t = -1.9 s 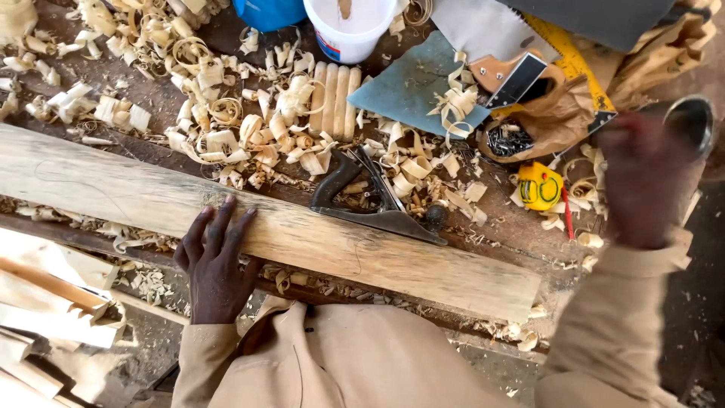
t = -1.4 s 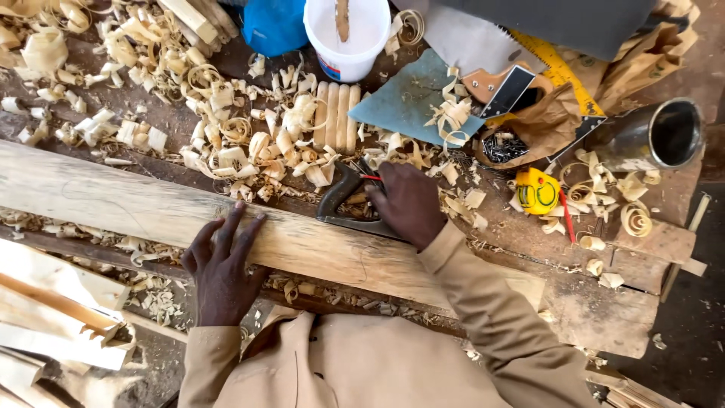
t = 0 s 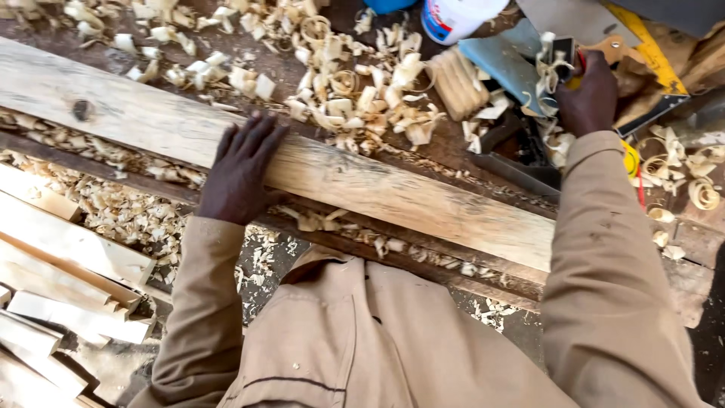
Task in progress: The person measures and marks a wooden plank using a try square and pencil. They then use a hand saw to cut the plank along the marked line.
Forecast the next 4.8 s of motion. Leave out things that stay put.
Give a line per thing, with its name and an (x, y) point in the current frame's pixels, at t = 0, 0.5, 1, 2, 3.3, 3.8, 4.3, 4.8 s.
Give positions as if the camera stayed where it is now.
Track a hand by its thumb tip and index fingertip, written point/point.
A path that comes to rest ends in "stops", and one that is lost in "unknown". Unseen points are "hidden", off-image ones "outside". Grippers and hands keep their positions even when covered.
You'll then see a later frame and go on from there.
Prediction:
long grooved wooden plank: (255, 153) (252, 166) (299, 164) (324, 122) (314, 146) (293, 161) (301, 154) (315, 149)
yellow try square with black stock: (564, 62) (537, 120) (315, 169) (349, 110) (337, 130) (323, 162) (332, 142) (348, 137)
red pencil: (582, 59) (457, 129) (307, 213) (391, 166) (404, 152) (412, 159) (367, 192) (372, 186)
left hand: (288, 199)/(287, 122) (277, 214)/(280, 137) (292, 150)/(315, 140) (355, 127)/(351, 103) (351, 135)/(349, 114) (332, 161)/(335, 143) (343, 148)/(351, 129) (345, 141)/(354, 126)
right hand: (563, 84)/(574, 70) (574, 110)/(585, 110) (318, 190)/(323, 167) (387, 159)/(389, 157) (373, 178)/(393, 154) (399, 161)/(400, 160) (361, 190)/(366, 179) (370, 188)/(374, 181)

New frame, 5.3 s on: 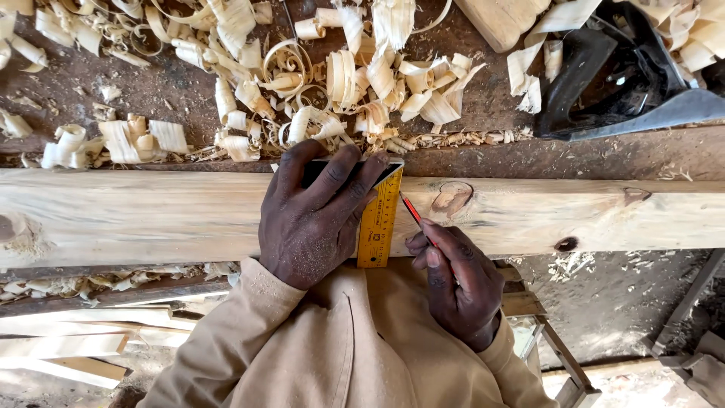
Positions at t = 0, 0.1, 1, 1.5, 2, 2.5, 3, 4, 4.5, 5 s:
long grooved wooden plank: (328, 218) (328, 220) (318, 241) (333, 296) (323, 227) (321, 240) (342, 267) (344, 258) (349, 270) (357, 269)
yellow try square with black stock: (381, 202) (379, 204) (365, 226) (387, 269) (554, 322) (501, 311) (387, 261) (387, 254) (394, 280) (395, 278)
red pencil: (426, 229) (426, 230) (407, 227) (484, 311) (517, 313) (478, 307) (461, 306) (424, 304) (450, 314) (453, 311)
left hand: (358, 184)/(380, 156) (360, 183)/(378, 159) (354, 206)/(361, 174) (374, 272)/(355, 247) (336, 241)/(358, 205) (366, 225)/(339, 224) (382, 303)/(389, 275) (365, 293)/(388, 277) (383, 319)/(387, 300) (383, 327)/(387, 299)
right hand: (435, 254)/(430, 225) (436, 253)/(431, 224) (414, 247)/(412, 221) (498, 350)/(476, 316) (541, 347)/(518, 328) (501, 362)/(492, 299) (402, 313)/(374, 272) (436, 336)/(436, 313) (461, 342)/(459, 316) (465, 341)/(463, 308)

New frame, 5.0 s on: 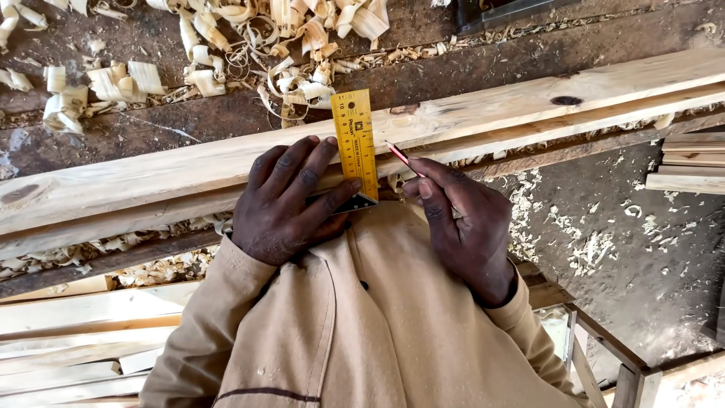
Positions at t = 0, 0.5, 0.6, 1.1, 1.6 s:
long grooved wooden plank: (323, 156) (326, 155) (327, 154) (323, 158) (287, 165)
red pencil: (408, 162) (394, 157) (393, 156) (394, 160) (394, 147)
right hand: (424, 185)/(418, 161) (408, 188)/(406, 162) (404, 190)/(403, 161) (408, 194)/(405, 171) (394, 188)/(376, 171)

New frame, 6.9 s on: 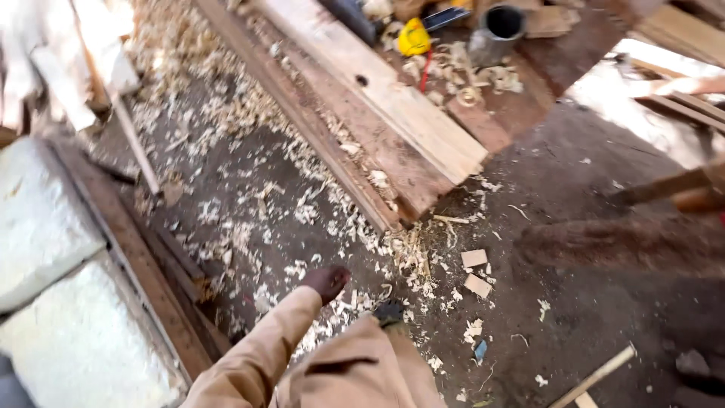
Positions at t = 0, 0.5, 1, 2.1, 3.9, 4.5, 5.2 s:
long grooved wooden plank: (323, 48) (323, 48) (282, 21) (458, 117) hidden (465, 118) (462, 114)
hand saw with yellow wooden handle: hidden hidden (366, 359) (417, 326) (493, 142) (536, 89) (535, 91)
left hand: (345, 281)/(349, 276) (268, 76)/(269, 54) (260, 26)/outside (465, 140)/(505, 103) unknown
right hand: (406, 360)/(400, 368) (394, 282)/(393, 286) (375, 385)/(362, 394) (394, 366)/(405, 368) (471, 187)/(488, 175) (541, 106)/(554, 106) (527, 124)/(542, 123)

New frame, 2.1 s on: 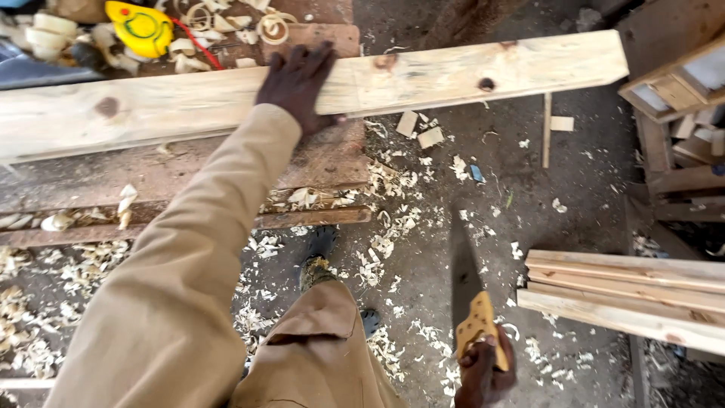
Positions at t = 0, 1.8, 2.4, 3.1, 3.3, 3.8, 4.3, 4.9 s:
long grooved wooden plank: (300, 93) hidden (303, 85) (297, 84) (294, 74) (304, 94) (290, 73) (287, 61)
hand saw with yellow wooden handle: (470, 292) (395, 146) (377, 56) (370, 48) (376, 70) (368, 49) (374, 76) (391, 62)
right hand: (493, 343)/(497, 329) (430, 213)/(428, 184) (407, 80)/(406, 52) (405, 99)/(406, 70) (406, 121)/(409, 92) (397, 87)/(396, 63) (421, 150)/(409, 130) (423, 163)/(420, 147)

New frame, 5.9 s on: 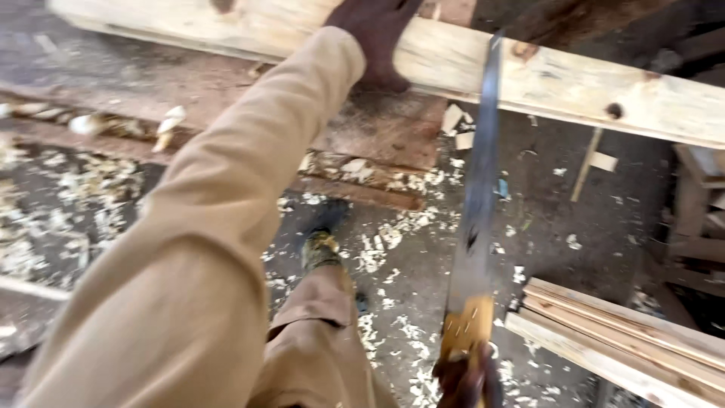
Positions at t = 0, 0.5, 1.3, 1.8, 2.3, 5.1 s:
long grooved wooden plank: (397, 51) (392, 51) (398, 55) (395, 46) (403, 44) outside
hand saw with yellow wooden handle: (476, 238) (525, 84) (550, 94) (515, 109) (503, 179) (541, 118)
left hand: (403, 91)/outside (417, 73)/outside (407, 81)/outside (409, 68)/(351, 24) (415, 68)/outside (407, 58)/outside
right hand: (481, 362)/(480, 330) (533, 152)/(539, 121) (567, 163)/(564, 130) (518, 213)/(519, 195) (513, 291)/(507, 259) (552, 221)/(567, 183)

